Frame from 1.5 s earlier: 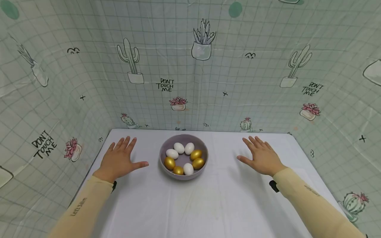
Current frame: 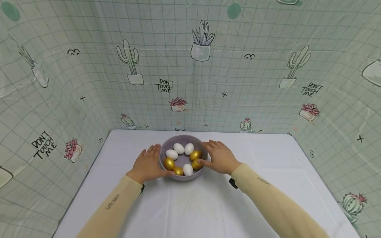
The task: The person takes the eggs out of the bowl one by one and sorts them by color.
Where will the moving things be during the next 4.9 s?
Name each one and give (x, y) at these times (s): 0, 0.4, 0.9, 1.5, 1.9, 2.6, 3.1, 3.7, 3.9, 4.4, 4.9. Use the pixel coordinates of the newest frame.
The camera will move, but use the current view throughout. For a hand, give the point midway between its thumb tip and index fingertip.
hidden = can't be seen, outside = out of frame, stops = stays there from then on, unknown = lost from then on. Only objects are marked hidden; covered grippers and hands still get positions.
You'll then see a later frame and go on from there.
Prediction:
golden egg: (197, 164) (197, 164) (197, 164) (195, 164) (195, 164) (195, 164) (195, 157) (213, 146) (219, 146) (223, 149) (221, 152)
right hand: (201, 152) (198, 157) (197, 161) (197, 163) (197, 163) (195, 163) (195, 157) (213, 145) (218, 145) (222, 148) (221, 150)

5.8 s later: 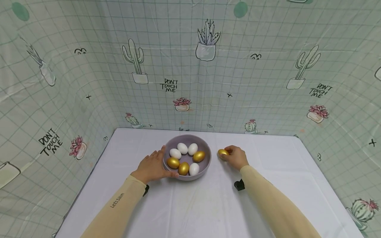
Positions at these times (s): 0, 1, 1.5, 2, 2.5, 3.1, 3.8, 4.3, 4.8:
right hand: (224, 152) (225, 151) (227, 145) (221, 140) (208, 140) (200, 145) (196, 152) (197, 154) (195, 157)

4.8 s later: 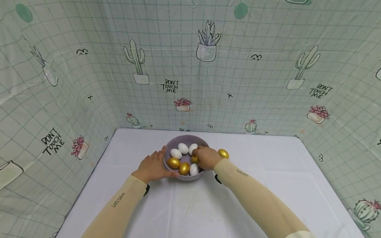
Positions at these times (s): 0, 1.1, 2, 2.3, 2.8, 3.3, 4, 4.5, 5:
golden egg: (195, 159) (195, 160) (200, 145) (208, 139) (222, 139) (232, 145) (235, 152) stops
right hand: (196, 157) (197, 158) (200, 145) (208, 139) (222, 139) (233, 144) (235, 151) (234, 153) (233, 153)

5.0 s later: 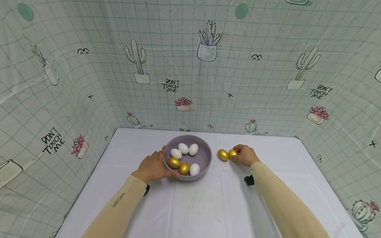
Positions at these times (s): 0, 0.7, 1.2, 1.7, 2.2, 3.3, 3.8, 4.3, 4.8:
right hand: (233, 153) (234, 153) (236, 148) (227, 141) (209, 144) (184, 160) (183, 163) (182, 166) (183, 167)

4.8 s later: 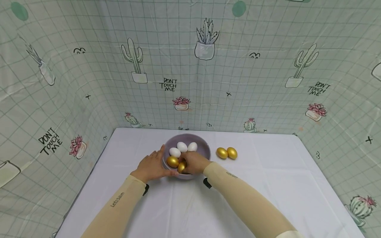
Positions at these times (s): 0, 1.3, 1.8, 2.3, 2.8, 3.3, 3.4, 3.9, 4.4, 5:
golden egg: (182, 167) (184, 168) (185, 165) (184, 159) (186, 155) (193, 151) (196, 150) (213, 145) (234, 144) (243, 148)
right hand: (182, 166) (183, 167) (185, 164) (184, 159) (185, 156) (192, 151) (195, 150) (212, 145) (232, 144) (241, 147)

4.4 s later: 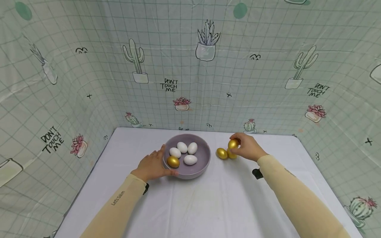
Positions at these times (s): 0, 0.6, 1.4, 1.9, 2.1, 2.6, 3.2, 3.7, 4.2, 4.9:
golden egg: (233, 145) (243, 148) (242, 152) stops
right hand: (231, 145) (240, 148) (240, 150) (239, 152) (239, 152) (239, 152) (240, 149) (229, 140) (198, 144) (178, 156)

